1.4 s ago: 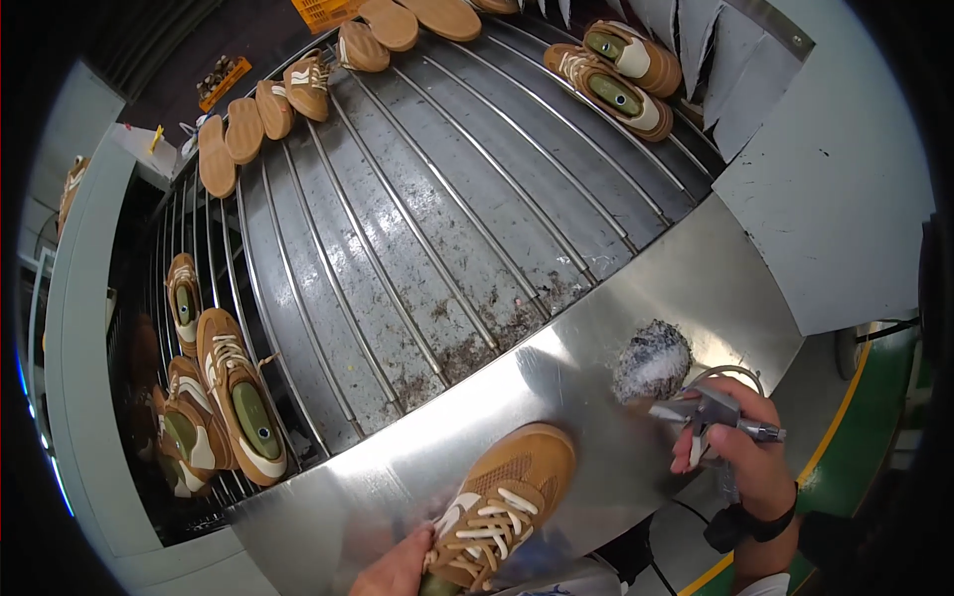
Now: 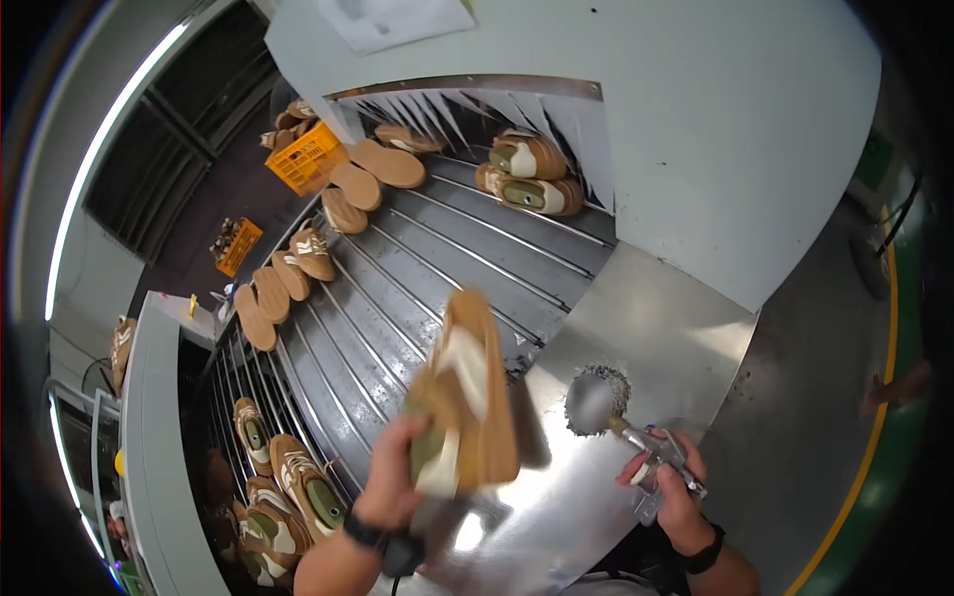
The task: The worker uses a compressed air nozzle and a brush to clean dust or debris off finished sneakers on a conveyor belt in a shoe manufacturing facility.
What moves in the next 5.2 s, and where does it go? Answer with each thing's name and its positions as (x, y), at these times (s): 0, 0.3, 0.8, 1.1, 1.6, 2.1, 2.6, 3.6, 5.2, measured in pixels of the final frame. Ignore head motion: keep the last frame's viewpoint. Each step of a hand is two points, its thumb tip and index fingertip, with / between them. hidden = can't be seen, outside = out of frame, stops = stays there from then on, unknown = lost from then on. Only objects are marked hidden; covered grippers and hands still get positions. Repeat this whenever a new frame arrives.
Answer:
metal air gun with brush tip: (660, 454) (662, 443) (669, 431) (674, 409) (561, 482) (477, 491) (467, 488) (545, 568) (467, 522)
tan sneaker with white stripes: (465, 399) (496, 210) stops
tan sneaker with white stripes: (310, 486) (310, 486) (308, 491) (284, 482) (420, 521) (435, 508) (435, 509) (433, 508) (435, 539)
left hand: (422, 447)/(439, 420) (405, 391)/(374, 355) (294, 499)/(292, 485) (287, 529)/(260, 490) (404, 566)/(415, 533) (436, 579)/(449, 548) (436, 579)/(451, 547) (427, 573)/(448, 544) outside/(452, 572)
right hand: (659, 473)/(650, 438) (674, 457)/(667, 420) (687, 449)/(684, 407) (688, 411)/(686, 380) (565, 492)/(564, 448) (465, 510)/(473, 470) (456, 501)/(462, 465) (543, 590)/(534, 551) (455, 547)/(456, 515)

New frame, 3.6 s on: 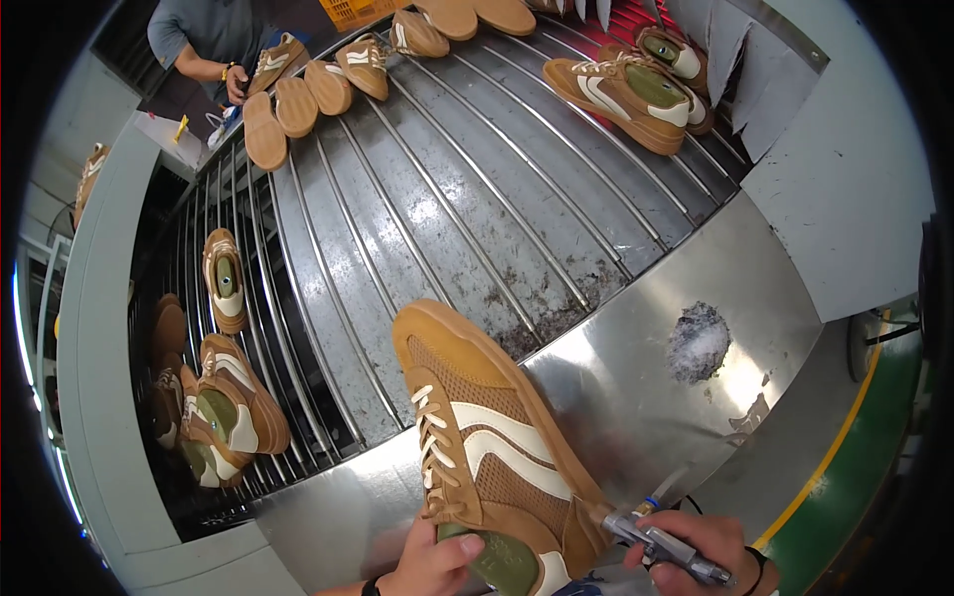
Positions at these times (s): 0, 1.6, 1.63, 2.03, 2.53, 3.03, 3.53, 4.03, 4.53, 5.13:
metal air gun with brush tip: (663, 545) (606, 493) (607, 495) (638, 517) (699, 530) (767, 452) (739, 364) (657, 358) (706, 488) (732, 431)
tan sneaker with white stripes: (492, 447) (486, 490) (487, 490) (491, 492) (502, 496) (539, 502) (557, 488) (553, 483) (558, 483) (502, 425)
left hand: (476, 540)/(489, 492) (495, 570)/(507, 538) (494, 570)/(506, 538) (487, 566)/(506, 539) (506, 574)/(510, 538) (490, 565)/(511, 524) (466, 594)/(457, 533) outside/(458, 533) (458, 590)/(444, 534) (459, 495)/(456, 441)
right hand: (659, 572)/(649, 524) (590, 531)/(567, 474) (586, 536)/(566, 477) (633, 543)/(607, 504) (695, 555)/(674, 520) (774, 474)/(753, 428) (746, 378)/(712, 355) (655, 383)/(616, 374) (701, 507)/(694, 470) (732, 450)/(724, 407)

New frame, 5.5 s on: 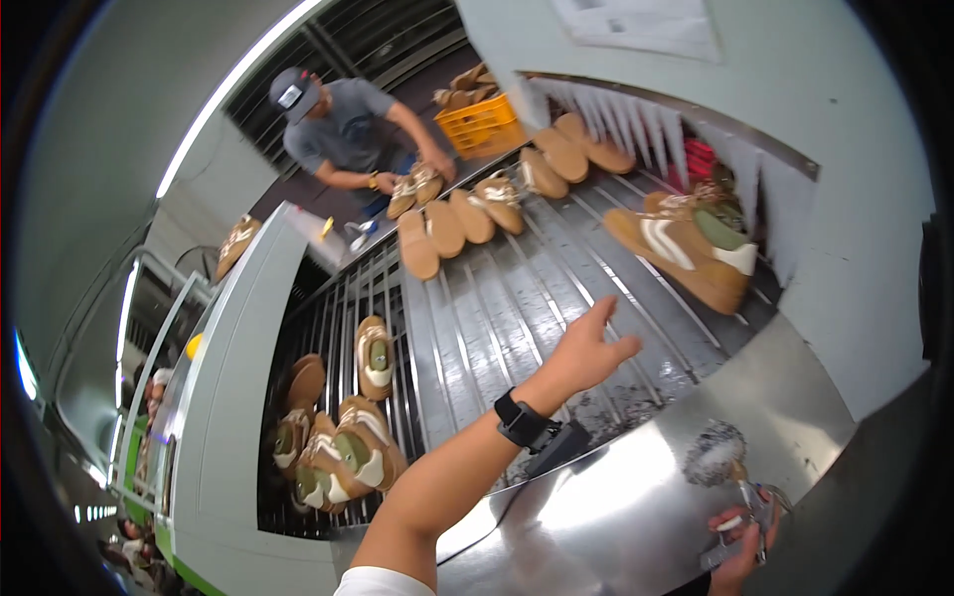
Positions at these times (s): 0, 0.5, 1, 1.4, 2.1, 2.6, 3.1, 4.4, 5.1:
metal air gun with brush tip: (750, 510) (751, 506) (757, 510) (731, 519) (620, 575) (610, 591) outside (555, 523) (576, 524)
tan sneaker with white stripes: (374, 356) (368, 351) (418, 445) (547, 550) (543, 549) (543, 551) (546, 552) (523, 544) (528, 545)
left hand: (631, 340)/(607, 301) (380, 374)/(360, 362) (383, 475)/(403, 459) outside/(529, 556) outside/(532, 594) outside/(537, 591) outside/(528, 590) (522, 586)/(544, 573) (524, 586)/(546, 569)
right hand: (757, 523)/(764, 491) (754, 521)/(752, 493) (763, 515)/(769, 483) (734, 528)/(743, 493) (605, 591)/(613, 556) outside/(604, 566) outside (537, 540)/(546, 511) (557, 534)/(577, 519)

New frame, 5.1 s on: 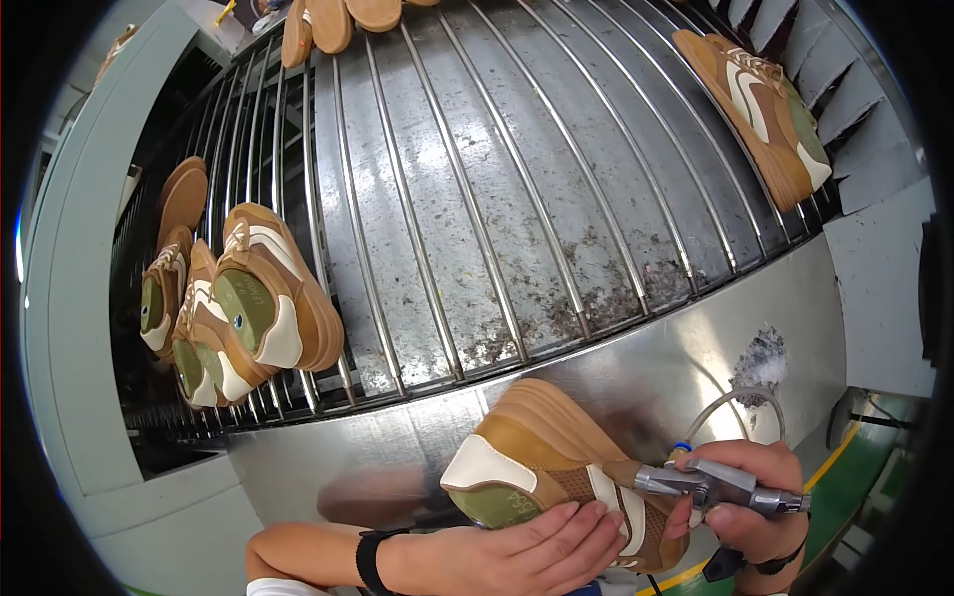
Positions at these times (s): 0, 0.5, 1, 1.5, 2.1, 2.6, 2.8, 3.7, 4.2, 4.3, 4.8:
metal air gun with brush tip: (715, 486) (727, 512) (748, 533) (802, 431) (746, 375) (773, 455) (718, 519) (768, 456) (771, 439) stops
tan sneaker with white stripes: (559, 474) (556, 477) (562, 477) (590, 475) (576, 480) (590, 480) (589, 473) (755, 135) stops
tan sneaker with white stripes: (277, 291) (277, 291) (277, 291) (277, 291) (277, 291) (277, 291) (277, 291) (277, 291) (277, 291) (277, 291) (299, 259)
left hand: (582, 554)/(618, 530) (585, 558)/(616, 536) (620, 533)/(643, 518) (543, 558)/(580, 504) (534, 566)/(564, 506) (522, 565)/(548, 507) (507, 558)/(536, 495) (703, 229)/(676, 125) (230, 360)/(236, 342) (235, 331)/(249, 329) (296, 245)/(281, 277)
right hand: (714, 516)/(688, 462) (706, 540)/(694, 489) (738, 556)/(723, 519) (799, 441)/(795, 402) (741, 395)/(701, 380) (766, 477)/(745, 447) (705, 540)/(716, 497) (776, 476)/(769, 430) (777, 462)/(779, 419) (779, 460)/(782, 417) (777, 445)/(782, 408)

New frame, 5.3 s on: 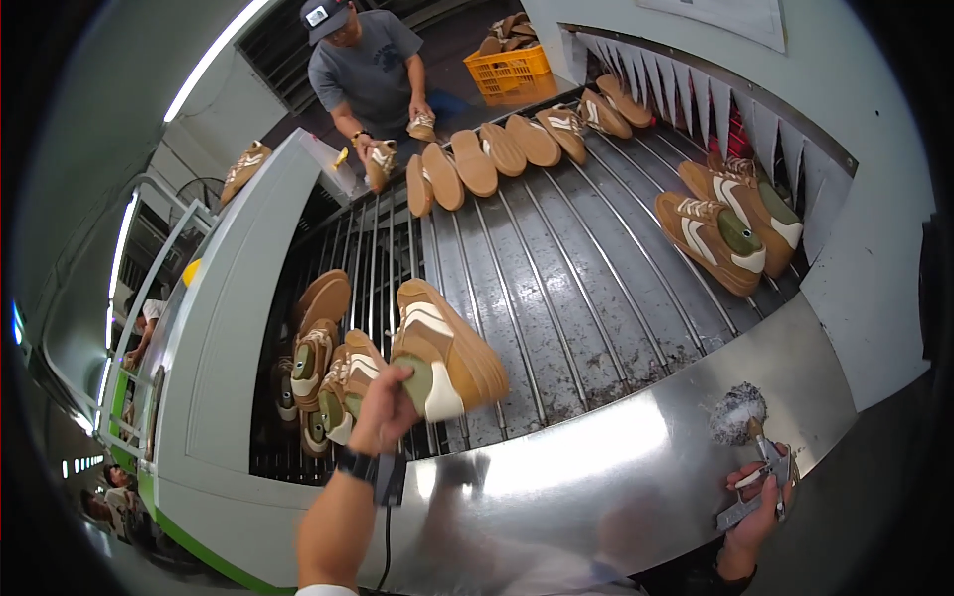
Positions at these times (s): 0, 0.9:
metal air gun with brush tip: (771, 468) (658, 450)
tan sneaker with white stripes: (443, 355) (571, 459)
left hand: (407, 370)/(422, 359) (551, 539)/(543, 482)
right hand: (774, 476)/(778, 444) (646, 467)/(646, 428)

